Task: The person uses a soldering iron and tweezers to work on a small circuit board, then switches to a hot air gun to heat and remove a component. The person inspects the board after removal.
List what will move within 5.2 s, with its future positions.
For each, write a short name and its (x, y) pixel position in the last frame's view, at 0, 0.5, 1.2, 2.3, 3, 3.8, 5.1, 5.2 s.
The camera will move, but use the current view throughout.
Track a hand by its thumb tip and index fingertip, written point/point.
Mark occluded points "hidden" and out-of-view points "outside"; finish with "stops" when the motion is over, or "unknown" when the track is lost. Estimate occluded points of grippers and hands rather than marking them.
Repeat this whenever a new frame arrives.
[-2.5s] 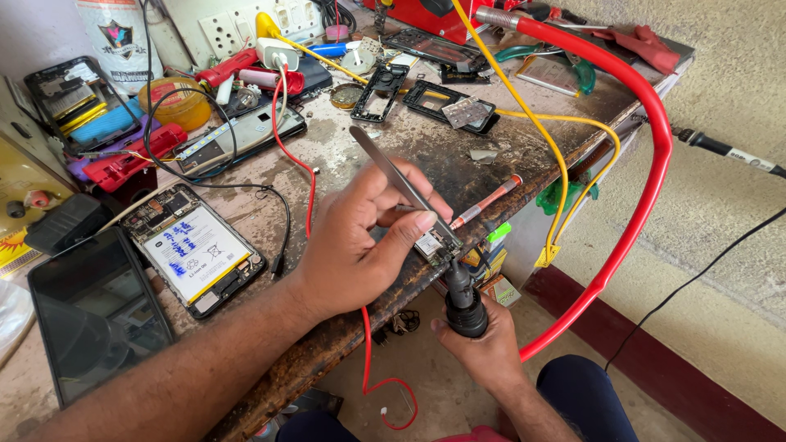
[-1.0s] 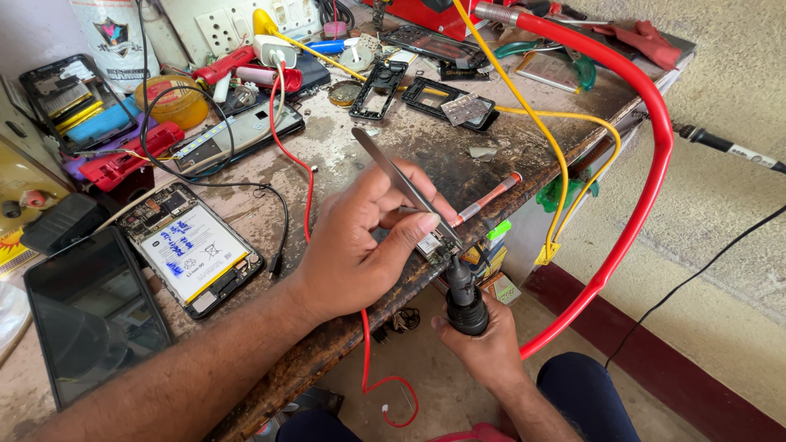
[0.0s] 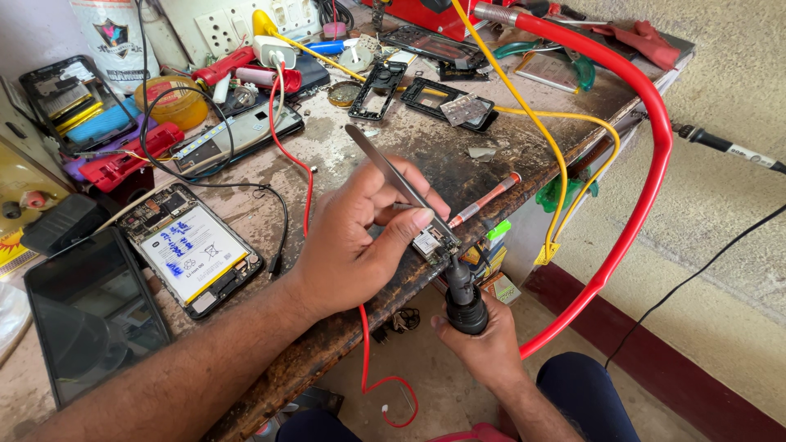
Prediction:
metal tweezers: (402, 185) (402, 185) (424, 174) (442, 358) (458, 354) stops
left hand: (421, 216)/(421, 183) (422, 215)/(421, 182) (438, 210)/(445, 168) (457, 332)/(459, 321) (464, 331)/(465, 325) stops
right hand: (434, 323)/(450, 314) (434, 323)/(450, 315) (437, 321)/(453, 315) (443, 319)/(442, 294) stops

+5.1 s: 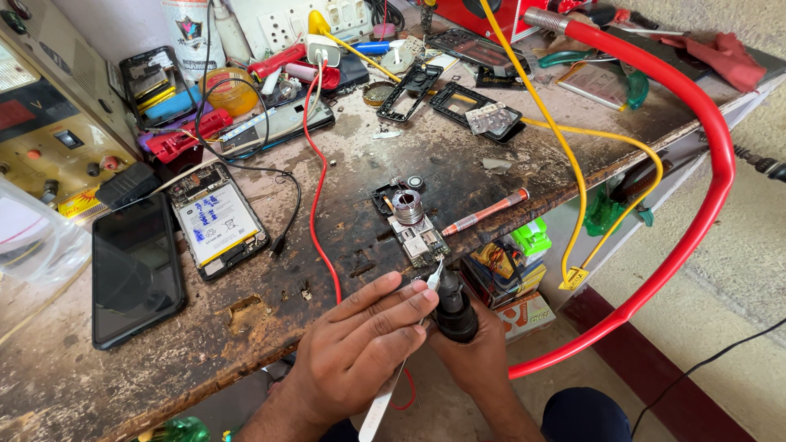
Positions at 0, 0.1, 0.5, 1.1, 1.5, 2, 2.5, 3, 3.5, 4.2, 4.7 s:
metal tweezers: (402, 357) (401, 357) (401, 358) (398, 352) (397, 350) (403, 348) (404, 348) (401, 344) (402, 339) stops
left hand: (419, 333)/(413, 328) (419, 334)/(414, 330) (419, 336)/(411, 331) (412, 329)/(402, 329) (413, 329)/(400, 331) (411, 331)/(403, 331) (411, 337)/(398, 337) (408, 331)/(398, 332) (410, 333)/(394, 336) (412, 334)/(395, 332) (406, 333)/(397, 326)

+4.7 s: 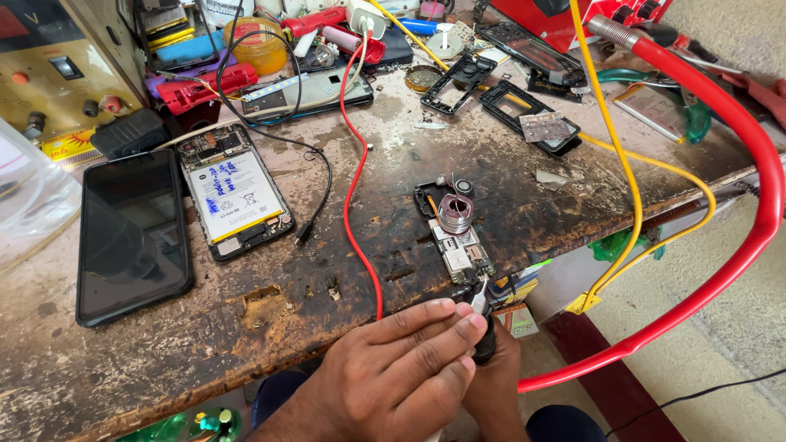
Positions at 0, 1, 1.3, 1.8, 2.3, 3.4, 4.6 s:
metal tweezers: (458, 370) (454, 368) (454, 365) (452, 361) (457, 361) (464, 342) (462, 341)
left hand: (463, 366)/(455, 358) (463, 364)/(445, 365) (464, 358)/(440, 363) (465, 355)/(441, 359) stops

